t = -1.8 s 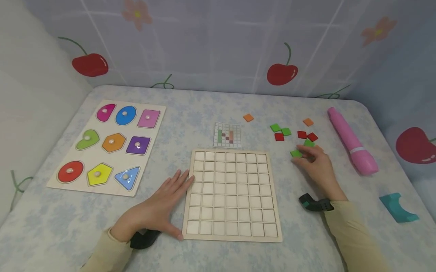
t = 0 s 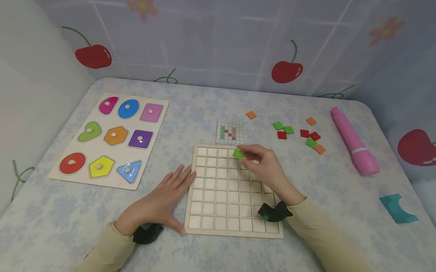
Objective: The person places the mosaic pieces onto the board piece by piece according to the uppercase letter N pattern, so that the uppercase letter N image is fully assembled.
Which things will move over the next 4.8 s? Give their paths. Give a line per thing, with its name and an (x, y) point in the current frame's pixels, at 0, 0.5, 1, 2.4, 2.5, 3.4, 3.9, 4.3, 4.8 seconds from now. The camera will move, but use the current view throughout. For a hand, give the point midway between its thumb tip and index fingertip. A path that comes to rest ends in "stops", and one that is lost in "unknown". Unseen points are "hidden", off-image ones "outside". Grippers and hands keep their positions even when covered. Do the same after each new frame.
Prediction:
green square tile: (238, 153) (214, 167) (214, 170) stops
green square tile: (289, 130) (289, 130) (289, 130) (288, 130) (288, 130) (287, 119) (237, 153) (216, 175) (212, 180)
right hand: (242, 154) (217, 167) (215, 170) (292, 128) (292, 129) (287, 119) (238, 154) (215, 177) (211, 181)

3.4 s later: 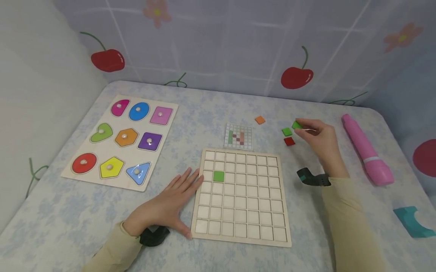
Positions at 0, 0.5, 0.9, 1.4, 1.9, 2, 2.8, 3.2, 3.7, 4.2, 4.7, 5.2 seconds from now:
green square tile: (297, 125) (245, 158) (224, 180) (220, 185) (218, 188) stops
green square tile: (287, 131) (287, 131) (287, 131) (287, 131) (287, 131) (287, 131) (287, 131) (286, 131) (286, 131) (287, 130) (268, 146) (229, 182)
right hand: (297, 125) (246, 159) (223, 181) (219, 186) (220, 187) (220, 187) (291, 126) (289, 128) (286, 128) (288, 127) (267, 145) (228, 182)

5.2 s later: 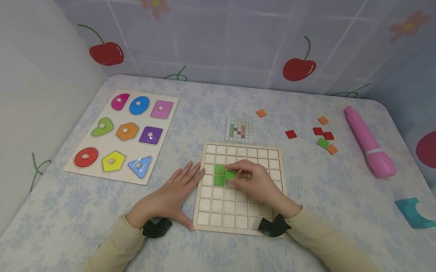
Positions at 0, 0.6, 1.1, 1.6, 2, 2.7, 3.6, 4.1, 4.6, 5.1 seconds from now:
green square tile: (230, 175) (219, 191) stops
green square tile: (323, 143) (323, 143) (323, 143) (322, 143) (322, 142) (320, 142) (251, 164) (224, 195) (217, 205) (217, 205)
right hand: (229, 175) (218, 190) (231, 177) (320, 135) (330, 139) (323, 140) (254, 165) (224, 195) (218, 206) (219, 205)

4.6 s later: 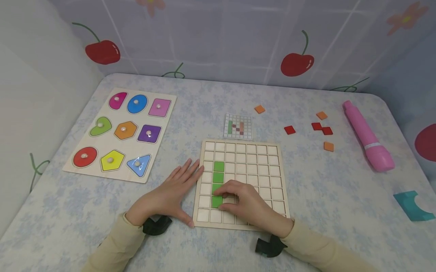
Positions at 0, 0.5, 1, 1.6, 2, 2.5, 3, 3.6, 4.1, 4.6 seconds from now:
red square tile: (290, 130) (290, 130) (289, 130) (289, 130) (290, 129) (292, 127) (261, 145) (233, 175) (230, 178) (230, 178)
right hand: (218, 202) (219, 202) (278, 135) (290, 127) (291, 126) (293, 124) (261, 143) (231, 175) (233, 176) (292, 128)

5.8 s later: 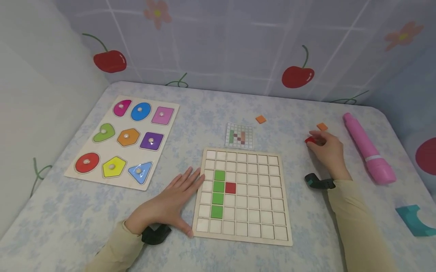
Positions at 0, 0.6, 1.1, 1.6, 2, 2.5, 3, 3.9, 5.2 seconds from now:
red square tile: (310, 141) (286, 147) (246, 190) (242, 200) stops
red square tile: (327, 143) (327, 143) (327, 143) (327, 143) (327, 143) (328, 143) (319, 145) (309, 142) (254, 215)
right hand: (312, 137) (286, 146) (246, 191) (241, 202) (245, 193) (326, 138) (324, 141) (313, 143) (256, 216)

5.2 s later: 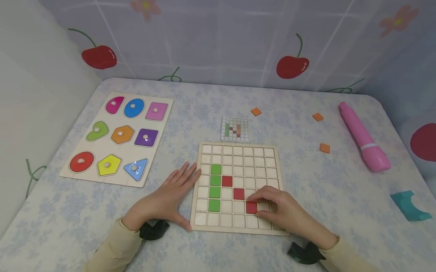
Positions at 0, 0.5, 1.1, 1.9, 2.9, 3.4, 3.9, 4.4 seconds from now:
orange square tile: (325, 148) (325, 148) (325, 148) (321, 147) (255, 182) (251, 193) stops
right hand: (253, 208) (265, 188) (329, 145) (322, 144) (257, 181) (252, 192) (251, 192) (271, 128)

